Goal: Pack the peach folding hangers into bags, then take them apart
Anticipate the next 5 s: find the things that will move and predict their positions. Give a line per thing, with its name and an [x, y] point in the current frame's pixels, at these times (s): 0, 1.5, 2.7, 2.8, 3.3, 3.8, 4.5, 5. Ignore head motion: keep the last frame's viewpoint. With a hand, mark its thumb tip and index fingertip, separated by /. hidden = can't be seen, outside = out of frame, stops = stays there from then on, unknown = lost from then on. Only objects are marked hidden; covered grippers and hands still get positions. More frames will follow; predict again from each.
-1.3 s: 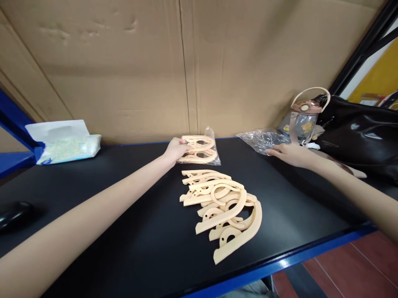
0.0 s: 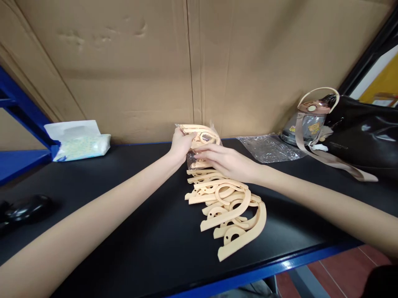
clear plastic bag: [200, 139] hidden [248, 127] [260, 133] [262, 143] [281, 144] stops
bunch of peach folding hangers: [200, 141] [221, 179] [206, 207] stops
peach folding hanger: hidden hidden [211, 171] [211, 171] [213, 172] [203, 169] [204, 164] [237, 153]
right hand: [208, 160]/[196, 161] [227, 161]/[233, 166] [267, 134]/[270, 123] [275, 135]/[282, 124] [264, 140]/[264, 132] [208, 156]/[210, 158] [203, 150]/[208, 154] [212, 130]/[213, 131]

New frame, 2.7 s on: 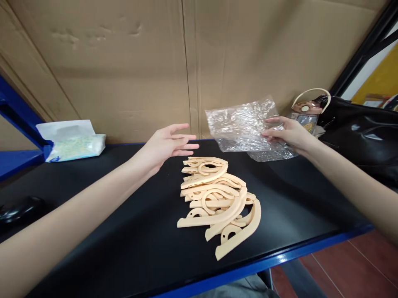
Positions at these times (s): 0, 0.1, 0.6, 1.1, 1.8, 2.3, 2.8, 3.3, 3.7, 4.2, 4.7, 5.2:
clear plastic bag: [243, 127] [255, 133] [257, 142] [261, 144] stops
peach folding hanger: [206, 170] [206, 170] [208, 171] [199, 168] [200, 163] [232, 152] [234, 161] [239, 141] [208, 144] [207, 160] [207, 135] [180, 154]
left hand: [192, 140]/[189, 126] [190, 143]/[188, 132] [208, 165]/[206, 158] [198, 158]/[197, 147] [192, 156]/[190, 148] [186, 134]/[192, 137] [202, 135]/[203, 141] [176, 135]/[173, 137] [186, 137]/[195, 150] [189, 167]/[196, 160] [170, 147]/[174, 144] [192, 150]/[200, 155]
right hand: [262, 133]/[265, 123] [270, 134]/[276, 124] [258, 139]/[259, 132] [204, 156]/[206, 157] [199, 149]/[204, 153] [207, 129]/[208, 131] [219, 136]/[214, 137] [227, 97]/[225, 104] [230, 114]/[230, 113] [219, 149]/[213, 150] [221, 135]/[223, 139] [204, 153]/[205, 154]

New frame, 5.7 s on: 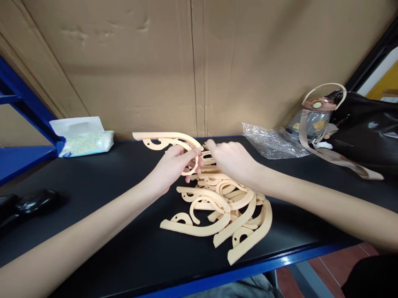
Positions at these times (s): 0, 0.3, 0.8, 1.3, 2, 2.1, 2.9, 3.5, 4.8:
peach folding hanger: [185, 146] [192, 148] [195, 153] [228, 153] [256, 133] [252, 132] [204, 143] [209, 132] [210, 142]
peach folding hanger: [208, 156] [208, 156] [208, 156] [208, 156] [208, 156] [208, 156] [208, 156] [208, 156] [221, 139]
peach hanger end piece: hidden hidden hidden [186, 136] [170, 134] [167, 140] [168, 145] [168, 145] hidden
left hand: [207, 153]/[203, 164] [213, 161]/[208, 169] [209, 170]/[211, 174] [195, 129]/[194, 140] [181, 127]/[180, 134] [177, 132]/[173, 137] [202, 138]/[200, 150] [214, 131]/[211, 140] [199, 132]/[201, 133]
right hand: [220, 147]/[214, 147] [232, 132]/[233, 136] [191, 139]/[186, 135] [212, 127]/[209, 128] [230, 117]/[229, 127] [230, 117]/[228, 126] [211, 136]/[211, 135] [237, 125]/[237, 132] [219, 118]/[224, 124]

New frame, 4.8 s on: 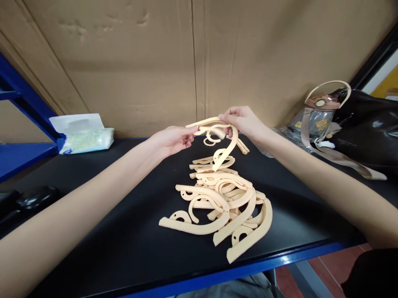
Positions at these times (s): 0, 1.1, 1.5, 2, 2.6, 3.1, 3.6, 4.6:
peach folding hanger: [221, 137] [269, 119] [249, 119] [199, 127] [197, 164] [191, 166] [200, 160] [213, 128]
peach hanger end piece: hidden [174, 138] [164, 143] stops
left hand: [198, 129]/[201, 130] [187, 129]/[183, 134] [179, 121]/[180, 128] [203, 130]/[210, 133] [216, 161]/[195, 166] [212, 158]/[194, 161] [208, 145]/[189, 146] [204, 126]/[206, 139]
right hand: [219, 115]/[224, 121] [238, 116]/[238, 124] [242, 95]/[243, 99] [235, 107]/[229, 102] [208, 147]/[204, 145] [226, 132]/[220, 131] [232, 134]/[236, 136] [222, 124]/[218, 123]

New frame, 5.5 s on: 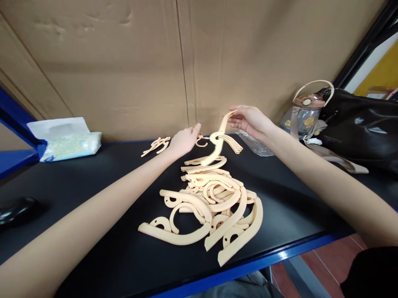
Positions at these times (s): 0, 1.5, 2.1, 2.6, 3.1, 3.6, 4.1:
peach folding hanger: [206, 163] [206, 163] [206, 163] [205, 164] [217, 146] [252, 150] [264, 188]
left hand: [201, 127]/[201, 142] [163, 133]/[158, 137] [184, 151]/[181, 153] [196, 162]/[196, 159] [196, 135]/[199, 137] [210, 128]/[210, 136] unknown
right hand: [233, 115]/[231, 110] [225, 129]/[229, 133] [219, 136]/[217, 138] [210, 158]/[211, 160] [213, 134]/[215, 135] [221, 122]/[223, 127] [235, 150]/[228, 155]

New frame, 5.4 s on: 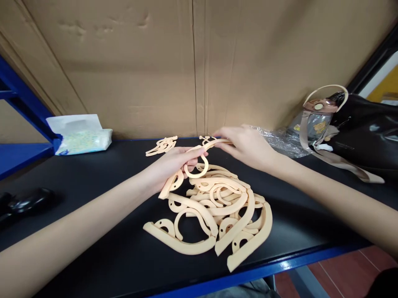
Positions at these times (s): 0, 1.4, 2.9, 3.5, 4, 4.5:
peach folding hanger: [198, 160] [202, 160] hidden [221, 140] [215, 159] [216, 145]
left hand: [206, 148]/[203, 158] [205, 140]/[210, 151] [204, 134]/[203, 140] [208, 141]/[210, 154] [216, 154]/[217, 162] unknown
right hand: [218, 143]/[217, 138] [215, 151]/[212, 151] unknown

